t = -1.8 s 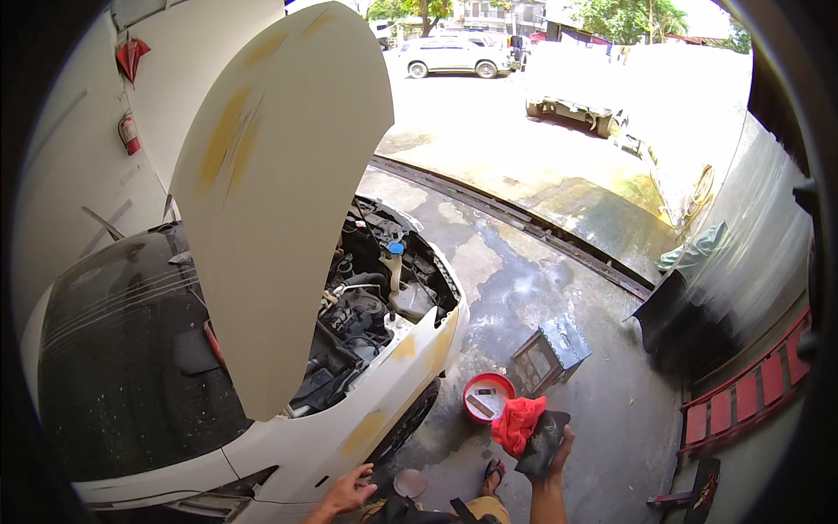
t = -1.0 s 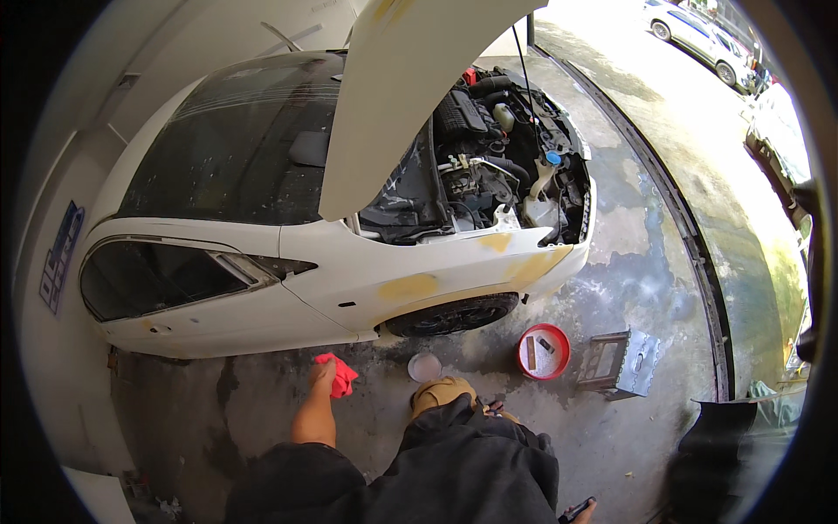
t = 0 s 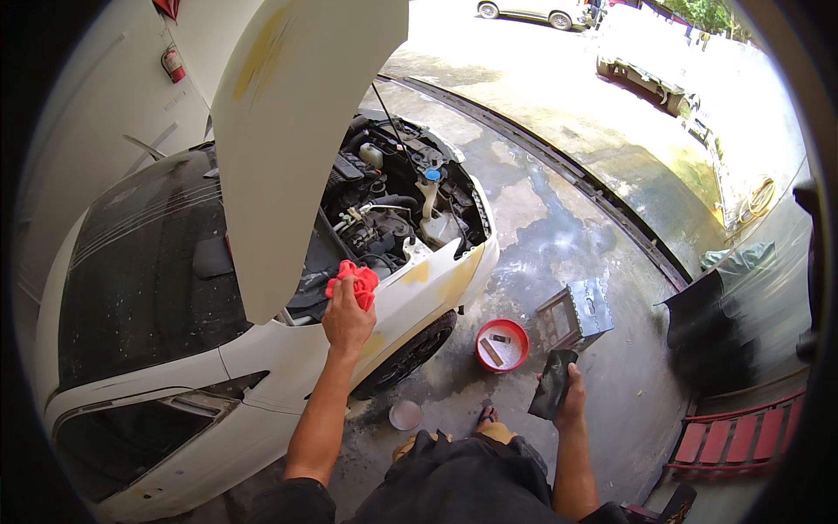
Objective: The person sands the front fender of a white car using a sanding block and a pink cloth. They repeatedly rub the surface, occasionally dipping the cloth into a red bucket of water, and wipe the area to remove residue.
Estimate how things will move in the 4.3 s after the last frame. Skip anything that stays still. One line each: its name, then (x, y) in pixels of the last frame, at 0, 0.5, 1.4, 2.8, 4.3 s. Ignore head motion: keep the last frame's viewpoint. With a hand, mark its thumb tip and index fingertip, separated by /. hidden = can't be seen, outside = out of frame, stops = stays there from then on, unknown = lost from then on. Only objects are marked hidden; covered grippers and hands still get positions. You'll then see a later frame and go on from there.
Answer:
pink cloth: (355, 282) (342, 320) stops
black sanding block: (553, 384) (555, 355) (464, 309) (480, 265) (473, 256)
left hand: (369, 299)/(355, 280) (423, 325)/(397, 302) (464, 313)/(470, 280) (438, 268)/(437, 258) (438, 267)/(436, 263)
right hand: (572, 362)/(554, 363) (572, 341)/(553, 335) (467, 306)/(458, 293) (479, 263)/(495, 267) (466, 248)/(483, 255)

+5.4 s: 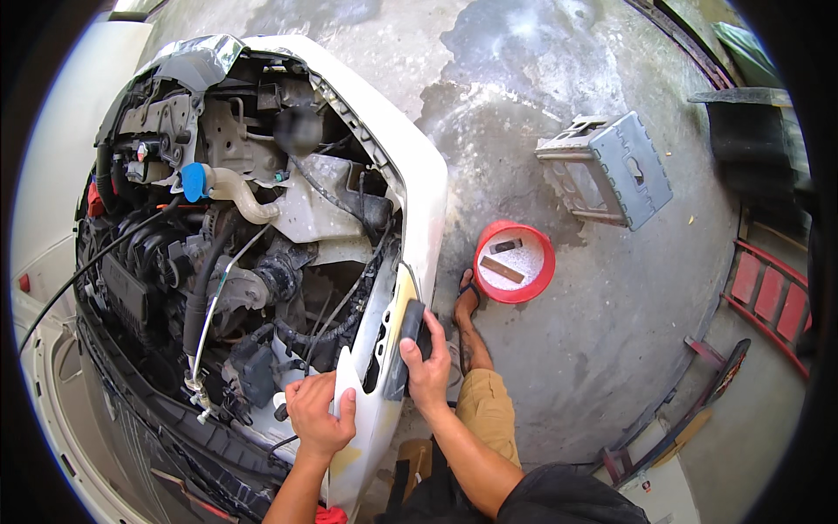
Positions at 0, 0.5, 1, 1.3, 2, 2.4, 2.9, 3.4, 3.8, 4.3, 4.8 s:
black sanding block: (405, 348) (407, 336) (409, 316) (406, 306) (419, 229) (417, 222) (417, 220) (426, 249) (421, 235) (423, 265) (427, 281)
right hand: (395, 325)/(423, 292) (404, 311)/(427, 287) (396, 311)/(428, 280) (389, 299)/(426, 269) (409, 252)/(405, 222) (407, 254)/(410, 224) (405, 246)/(407, 221) (412, 263)/(409, 243) (414, 269)/(423, 259) (415, 279)/(423, 274) (422, 281)/(426, 278)

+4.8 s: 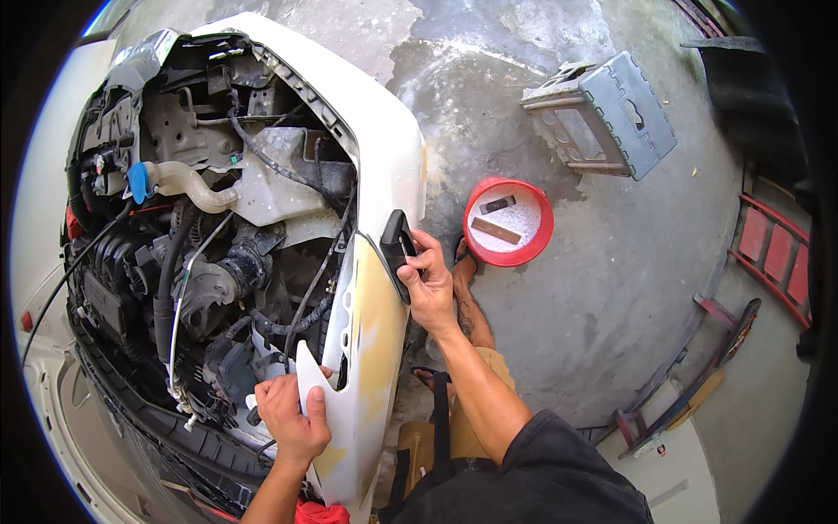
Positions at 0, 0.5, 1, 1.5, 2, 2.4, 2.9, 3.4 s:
black sanding block: (399, 252) (401, 263) (398, 265) (403, 278) (411, 292) (406, 299) (408, 288) (404, 275)
left hand: (319, 389)/(323, 377) (317, 386)/(321, 376) (315, 387)/(317, 378) (309, 389)/(310, 379) (308, 393)/(306, 383) (309, 394)/(306, 383) (316, 392)/(315, 384) (315, 394)/(317, 386)
right hand: (392, 252)/(399, 247) (398, 271)/(405, 268) (401, 274)/(407, 273) (403, 295)/(411, 293) (410, 306)/(414, 310) (405, 319)/(409, 322) (407, 308)/(411, 287) (406, 303)/(403, 279)

